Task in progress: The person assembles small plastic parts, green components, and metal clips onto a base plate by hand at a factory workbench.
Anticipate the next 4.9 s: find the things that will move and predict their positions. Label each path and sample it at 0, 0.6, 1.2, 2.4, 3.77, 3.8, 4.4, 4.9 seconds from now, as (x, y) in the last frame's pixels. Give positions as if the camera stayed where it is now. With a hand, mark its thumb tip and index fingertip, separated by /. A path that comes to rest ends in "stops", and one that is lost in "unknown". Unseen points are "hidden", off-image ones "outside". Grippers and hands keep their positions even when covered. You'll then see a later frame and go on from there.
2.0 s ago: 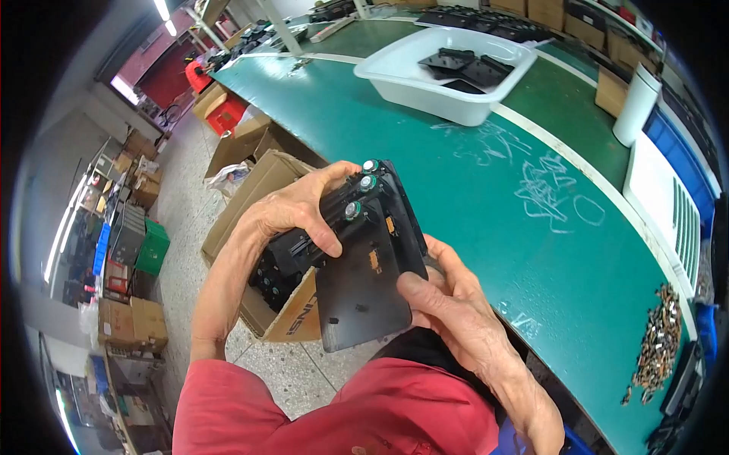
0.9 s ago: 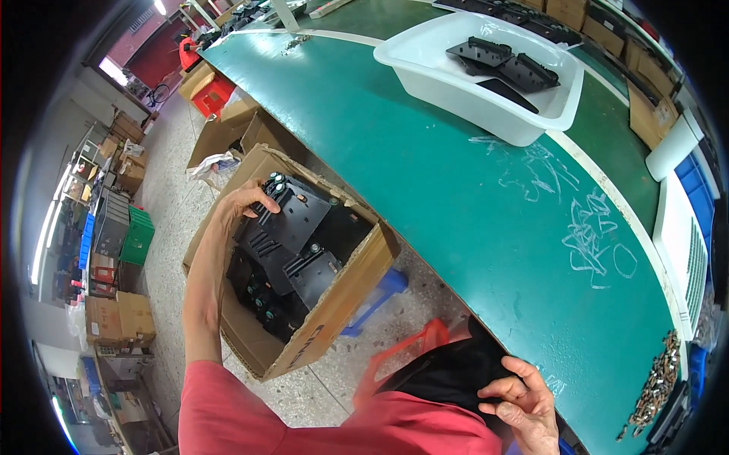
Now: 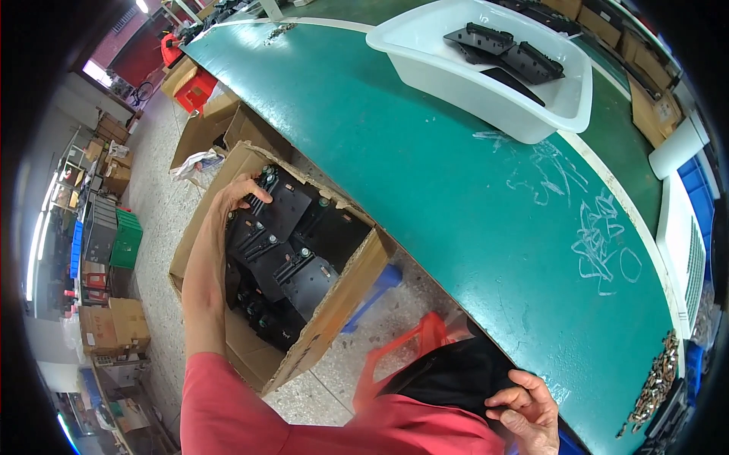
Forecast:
black base plate: (513, 85) (513, 85) (513, 85) (509, 95) (564, 12) (589, 21) (624, 377) (631, 358)
left hand: (266, 201)/(262, 175) (259, 202)/(261, 173) (251, 205)/(245, 176) (486, 112)/(493, 99) (504, 28)/(509, 21) (518, 26)/(532, 23) (621, 346)/(606, 343) (628, 319)/(625, 309)
right hand: (501, 417)/(508, 373) (500, 415)/(507, 373) (514, 427)/(519, 388) (557, 382)/(553, 362) (549, 381)/(554, 359) (550, 380)/(556, 357) (613, 394)/(620, 371) (599, 397)/(600, 378)

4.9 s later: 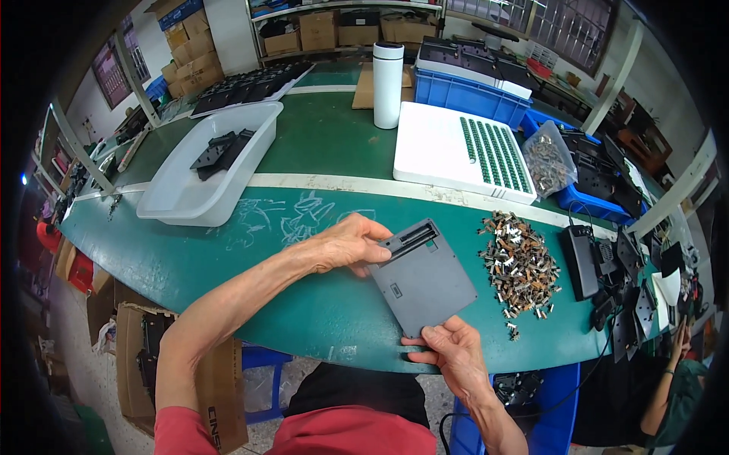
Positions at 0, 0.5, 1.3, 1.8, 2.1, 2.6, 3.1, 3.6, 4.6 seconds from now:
black base plate: (423, 279) (412, 279) (406, 296) stops
small round green component: hidden hidden hidden hidden hidden (441, 224) (432, 254) stops
left hand: (390, 256)/(397, 250) (393, 243)/(410, 233) (411, 277)/(416, 252) stops
right hand: (423, 330)/(418, 316) (433, 345)/(431, 316) (485, 169)/(481, 163) (479, 163)/(474, 160) (481, 163)/(480, 157) (444, 220)/(440, 216) (433, 255)/(431, 247) (440, 259)/(436, 253) (480, 245)/(476, 228)

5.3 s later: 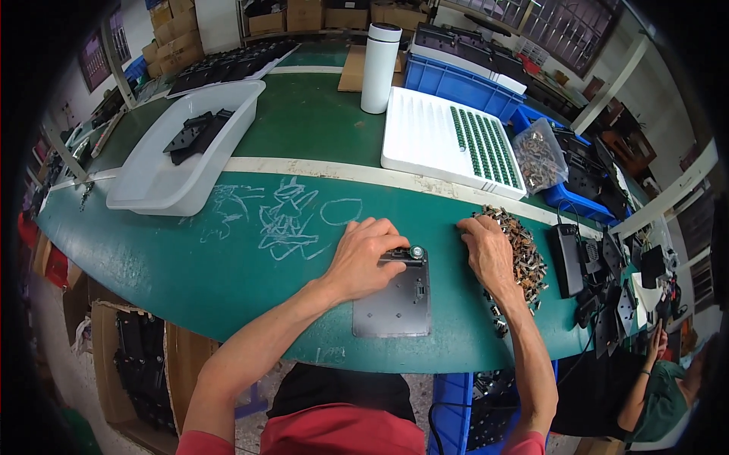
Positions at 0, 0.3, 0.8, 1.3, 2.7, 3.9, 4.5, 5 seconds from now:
small metal clip with orange strip: hidden hidden (433, 272) (431, 278) (430, 281) (422, 289) (425, 290) hidden
right hand: (468, 237)/(464, 231) (471, 241)/(465, 235) (437, 276)/(430, 264) (433, 284)/(429, 268) (434, 288)/(431, 279) (427, 298)/(437, 293) (432, 299)/(425, 282) (436, 295)/(430, 285)

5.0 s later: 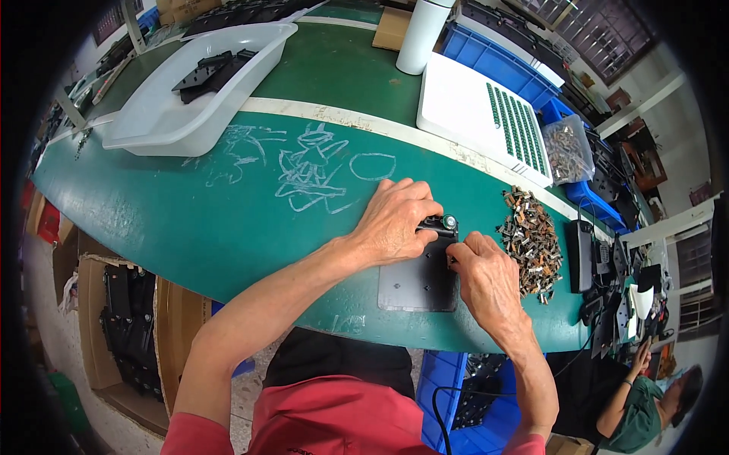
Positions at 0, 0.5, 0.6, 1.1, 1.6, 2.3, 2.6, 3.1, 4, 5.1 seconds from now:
small metal clip with orange strip: hidden hidden hidden (444, 264) (464, 265) (454, 261) (449, 259) (441, 255) (460, 261) (452, 262)
right hand: (460, 268)/(455, 257) (461, 279)/(458, 267) (457, 277)/(455, 265) (456, 273)/(451, 258) (471, 273)/(473, 262) (450, 260)/(449, 257) (457, 262)/(458, 254) (452, 259)/(452, 249) (460, 269)/(466, 254) (458, 268)/(458, 257)

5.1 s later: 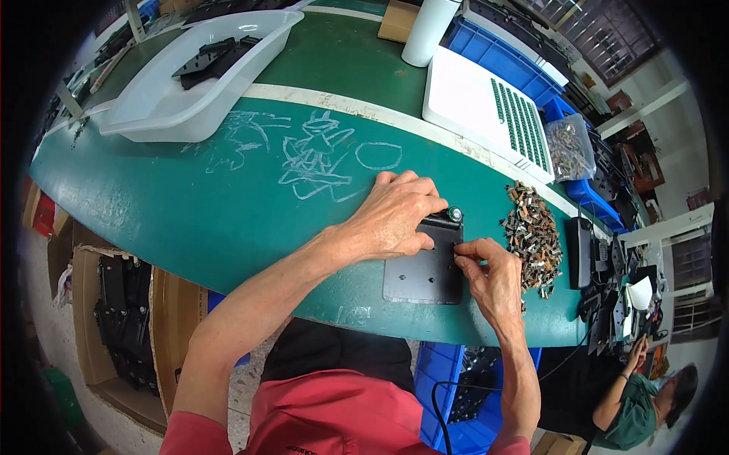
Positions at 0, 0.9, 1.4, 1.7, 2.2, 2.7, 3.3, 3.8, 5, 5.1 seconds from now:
black base plate: (424, 259) (420, 256) (411, 243) (390, 208) (292, 168) stops
black base plate: (203, 59) (203, 59) (203, 59) (203, 59) (203, 59) (215, 52) (198, 70) (199, 72) (454, 239) (453, 238)
small round green component: (456, 213) (456, 213) (448, 203) (421, 162) (317, 125) stops
small metal clip with orange strip: (456, 255) (448, 253) (440, 244) (421, 204) (320, 159) stops
left hand: (421, 244)/(438, 209) (412, 226)/(417, 209) (405, 212)/(411, 195) (376, 171)/(380, 153) (286, 142)/(288, 128) (201, 76)/(208, 66) (193, 103)/(192, 93) (187, 104)/(184, 97) (427, 219)/(435, 162) (431, 219)/(441, 164)
right hand: (461, 261)/(462, 250) (466, 264)/(468, 256) (466, 260)/(469, 254) (469, 264)/(471, 258) (471, 265)/(472, 260) (472, 267)/(473, 263) (470, 266)/(473, 263) (470, 266)/(472, 260) (460, 267)/(467, 234) (458, 266)/(466, 234)

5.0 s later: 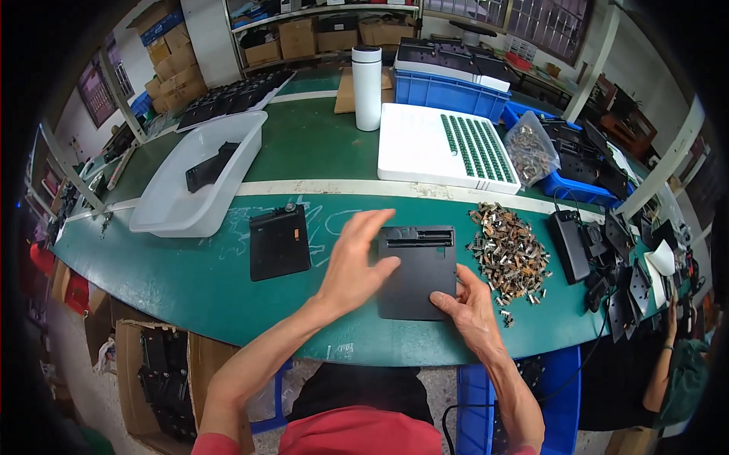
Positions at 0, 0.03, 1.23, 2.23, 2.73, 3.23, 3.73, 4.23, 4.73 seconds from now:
black base plate: (417, 273) (416, 272) (399, 291) (401, 297) stops
small round green component: hidden hidden hidden hidden (447, 166) (423, 261) (421, 261) (422, 259) hidden
left hand: (389, 263)/(383, 214) (393, 262)/(388, 214) (400, 273)/(407, 250) (403, 280)/(412, 256) stops
right hand: (431, 296)/(435, 266) (430, 296)/(434, 266) (395, 317)/(395, 286) (461, 154)/(457, 151) (449, 167)/(442, 159) (428, 266)/(424, 257) (425, 270)/(421, 256) (433, 267)/(432, 258) (439, 267)/(432, 256)

